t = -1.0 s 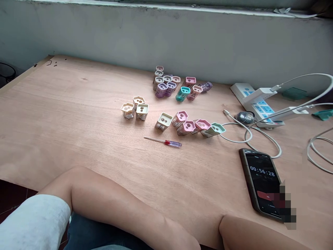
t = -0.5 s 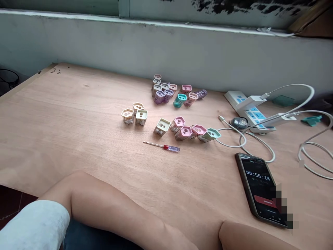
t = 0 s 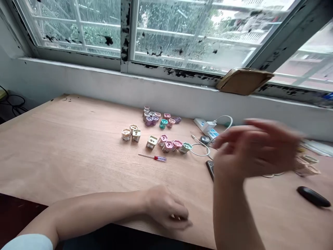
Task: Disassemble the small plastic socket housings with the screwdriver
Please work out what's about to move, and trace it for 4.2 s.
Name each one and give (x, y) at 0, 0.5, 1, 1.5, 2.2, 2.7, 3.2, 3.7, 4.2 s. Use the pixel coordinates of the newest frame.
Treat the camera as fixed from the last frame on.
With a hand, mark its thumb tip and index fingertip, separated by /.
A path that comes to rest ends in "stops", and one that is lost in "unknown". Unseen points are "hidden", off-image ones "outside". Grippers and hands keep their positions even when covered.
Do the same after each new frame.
cream square plastic housing: (136, 135) (136, 135) (136, 135) (136, 135) (138, 139) (140, 146) (144, 152) (144, 152) (139, 147)
small screwdriver with red and purple handle: (155, 158) (155, 158) (155, 158) (155, 158) (152, 153) (158, 148) (156, 148) (154, 149) (152, 149)
clear plastic outer shell: (136, 139) (136, 139) (136, 139) (136, 139) (138, 143) (140, 150) (150, 154) (150, 154) (152, 157)
left hand: (188, 226)/(175, 221) (136, 151)/(130, 158) (125, 138)/(127, 139) (129, 139)/(133, 129) (136, 142)/(137, 134) (139, 151)/(137, 143) (144, 158)/(145, 147) (140, 156)/(143, 148) (137, 151)/(142, 142)
right hand: (227, 133)/(222, 126) (179, 147)/(176, 148) (174, 146)/(174, 156) (161, 150)/(164, 158) (156, 156)/(157, 157) (157, 153)/(159, 152) (147, 158)/(147, 149) (150, 159)/(151, 151) (152, 160)/(152, 150)

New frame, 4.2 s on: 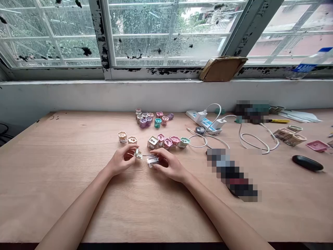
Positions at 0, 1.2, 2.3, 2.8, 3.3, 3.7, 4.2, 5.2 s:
cream square plastic housing: (138, 153) (136, 150) (136, 151) (136, 150) (135, 149) (136, 150) (143, 156) (149, 163)
clear plastic outer shell: (152, 162) (161, 158) (174, 154) stops
small clear plastic insert: hidden (142, 168) (142, 168) (142, 168) (142, 168) (147, 163) (152, 155) (152, 160)
left hand: (136, 157)/(139, 148) (137, 153)/(134, 145) (138, 154)/(136, 146) (137, 153)/(135, 145) (137, 151)/(134, 144) (137, 152)/(134, 145) (145, 161)/(142, 150) (149, 168)/(153, 158)
right hand: (153, 164)/(151, 154) (162, 159)/(161, 151) (158, 159)/(156, 155) (162, 160)/(163, 160) (156, 159)/(156, 157) (144, 171)/(137, 170) (156, 157)/(156, 158) (156, 158)/(151, 156)

